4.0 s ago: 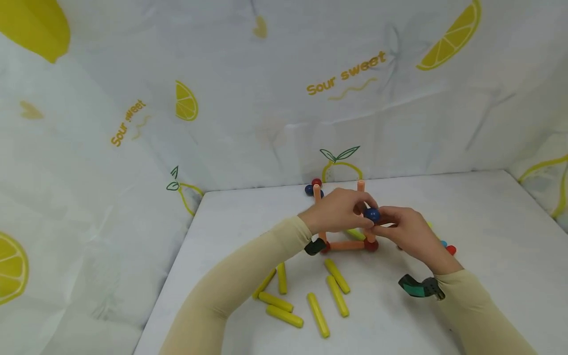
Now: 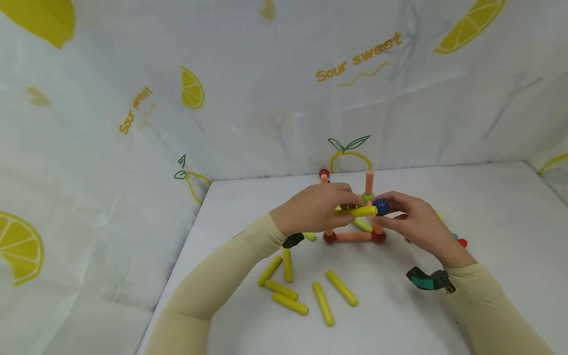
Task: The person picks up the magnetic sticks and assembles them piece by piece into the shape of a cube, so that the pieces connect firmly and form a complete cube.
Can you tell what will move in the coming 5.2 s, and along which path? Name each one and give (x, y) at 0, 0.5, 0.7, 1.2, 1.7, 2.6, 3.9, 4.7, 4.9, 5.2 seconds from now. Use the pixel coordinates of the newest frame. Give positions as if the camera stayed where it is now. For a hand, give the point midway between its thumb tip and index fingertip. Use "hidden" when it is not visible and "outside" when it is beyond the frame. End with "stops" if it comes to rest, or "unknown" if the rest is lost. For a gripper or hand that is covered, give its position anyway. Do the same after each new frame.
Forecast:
long lime green magnetic stick: (309, 236) (309, 236) (309, 236) (309, 236) (309, 236) (300, 234) (309, 233) (340, 230) (343, 225) (343, 222)
short lime green magnetic stick: hidden hidden hidden hidden hidden (435, 237) (345, 247) (369, 252) (369, 242) (368, 239)
left hand: (366, 219) (364, 209) (364, 210) (362, 209) (334, 199) (315, 238) (327, 232) (362, 237) (360, 231) (359, 226)
right hand: (379, 211) (380, 211) (380, 211) (379, 211) (392, 211) (443, 244) (349, 252) (398, 207) (398, 211) (383, 234)

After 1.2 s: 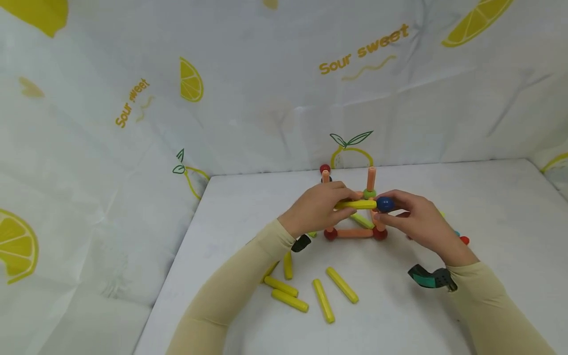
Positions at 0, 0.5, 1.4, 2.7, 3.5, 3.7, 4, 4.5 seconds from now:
long lime green magnetic stick: (311, 234) (311, 234) (304, 232) (317, 232) (346, 229) (348, 223) (348, 220) (345, 216)
short lime green magnetic stick: hidden hidden (438, 235) (348, 245) (371, 250) (372, 240) (371, 236) (366, 230)
left hand: (365, 206) (337, 196) (316, 235) (330, 230) (365, 235) (363, 229) (361, 224) (360, 219)
right hand: (382, 209) (395, 209) (446, 241) (351, 250) (402, 205) (402, 209) (385, 232) (383, 235)

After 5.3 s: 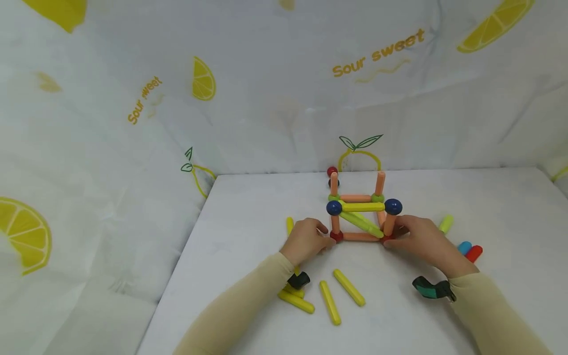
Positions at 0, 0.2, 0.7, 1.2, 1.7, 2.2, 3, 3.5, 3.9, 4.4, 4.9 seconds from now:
dark blue magnetic ball: (393, 207) (391, 216) (350, 222) (325, 214) stops
dark blue magnetic ball: (334, 208) (331, 208) (321, 185) (323, 174) stops
dark blue magnetic ball: (334, 183) (334, 183) (334, 183) (334, 183) (334, 183) (334, 183) (322, 162) (385, 215) stops
long yellow magnetic stick: (363, 207) (360, 211) (334, 202) (322, 193) stops
long yellow magnetic stick: (349, 287) (349, 287) (349, 287) (349, 287) (349, 287) (349, 287) (349, 287) (349, 287) (349, 287) (352, 294) (364, 226)
long lime green magnetic stick: (356, 220) (354, 224) (335, 218) hidden hidden hidden hidden hidden hidden hidden hidden
short lime green magnetic stick: (375, 232) (373, 235) (341, 234) hidden hidden hidden hidden hidden hidden hidden hidden
left hand: (338, 240) (338, 238) (328, 213) (322, 211) (310, 205) (337, 182) (333, 168) (395, 223) (371, 203) (356, 291) (369, 233)
right hand: (390, 242) (389, 248) (356, 252) (337, 246) (380, 226) (384, 226) (384, 222) (385, 223) (385, 217) stops

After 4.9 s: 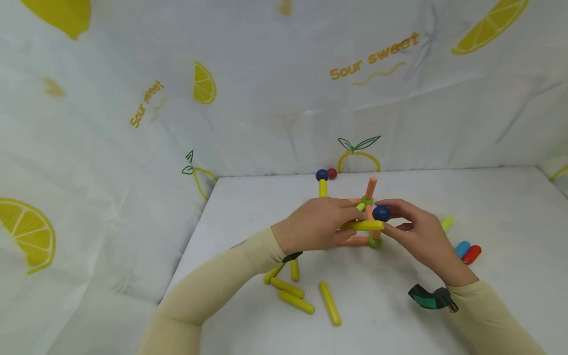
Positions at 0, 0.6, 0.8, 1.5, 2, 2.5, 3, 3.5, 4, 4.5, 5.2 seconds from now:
long yellow magnetic stick: (362, 226) (356, 214) (355, 214) (351, 213) stops
long yellow magnetic stick: (294, 269) (294, 269) (294, 269) (294, 269) (294, 269) (296, 265) (303, 249) (336, 245) (346, 241) (345, 231) (344, 227)
short lime green magnetic stick: (446, 224) (446, 224) (446, 224) (446, 224) (446, 224) (445, 232) (401, 248) (358, 259) (368, 256) (367, 247) (365, 239)
left hand: (367, 232) (356, 217) (356, 217) (342, 217) (317, 226) (306, 269) (313, 252) (345, 247) (359, 247) (358, 234) (355, 228)
right hand: (384, 215) (383, 214) (383, 214) (382, 213) (431, 218) (453, 239) (405, 253) (361, 263) (367, 257) (393, 242) (379, 244)

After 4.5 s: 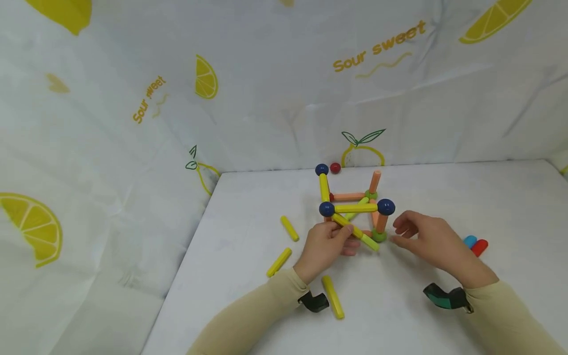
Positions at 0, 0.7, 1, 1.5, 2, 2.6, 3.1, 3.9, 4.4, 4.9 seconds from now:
peach magnetic stick cube frame: (353, 211) (353, 211) (353, 211) (353, 211) (350, 212) (340, 209) stops
dark blue magnetic ball: (327, 209) (327, 209) (327, 209) (327, 209) (320, 207) (312, 173) stops
dark blue magnetic ball: (321, 170) (321, 170) (321, 170) (321, 170) (322, 168) (361, 168) stops
dark blue magnetic ball: (386, 207) (386, 207) (386, 207) (386, 207) (379, 214) (310, 213) (304, 210) stops
red magnetic ball: (335, 168) (335, 168) (335, 168) (335, 168) (335, 168) (335, 168) (335, 168) (335, 166) (371, 171) (366, 210)
long yellow magnetic stick: (324, 188) (324, 188) (324, 188) (324, 188) (320, 187) (337, 170) stops
long yellow magnetic stick: (356, 208) (356, 208) (356, 208) (356, 208) (348, 211) (311, 192) (302, 183) stops
long yellow magnetic stick: (349, 227) (348, 223) (345, 223) (346, 221) (343, 220) (326, 211) (312, 203) hidden hidden hidden
short lime green magnetic stick: (371, 243) (369, 235) (368, 233) (366, 231) (363, 232) hidden hidden hidden hidden hidden
left hand: (362, 229) (359, 224) (359, 224) (340, 244) (330, 237) (316, 203) (313, 224) (314, 239) (315, 239) (317, 235)
right hand: (398, 238) (384, 240) (383, 238) (396, 221) (381, 201) (375, 242) (382, 193) (347, 170) (374, 175) (373, 212)

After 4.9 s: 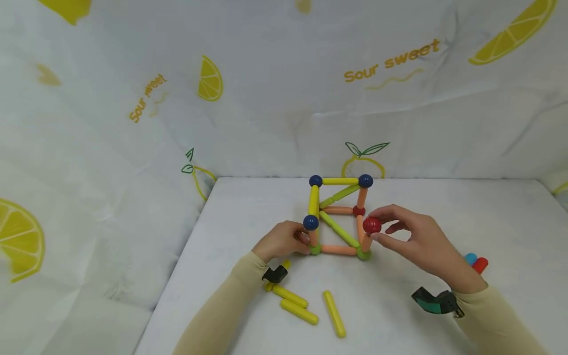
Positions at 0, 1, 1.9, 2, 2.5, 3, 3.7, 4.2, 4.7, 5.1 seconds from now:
long yellow magnetic stick: hidden (284, 227) (345, 223) stops
long yellow magnetic stick: (281, 271) (281, 271) (281, 271) (281, 271) (281, 271) (281, 272) (310, 265) (339, 270) (344, 267) (346, 274)
short red magnetic stick: (432, 247) (432, 247) (432, 247) (432, 247) (432, 247) (432, 247) (407, 262) (372, 274) (372, 270) (377, 271)
left hand: (317, 246) (294, 227) (359, 226) (359, 227) (355, 224) (290, 271) (322, 269) (354, 274) (356, 269) (363, 273)
right hand: (379, 227) (376, 230) (378, 229) (378, 229) (378, 227) (447, 246) (408, 268) (369, 279) (374, 274) (379, 274)

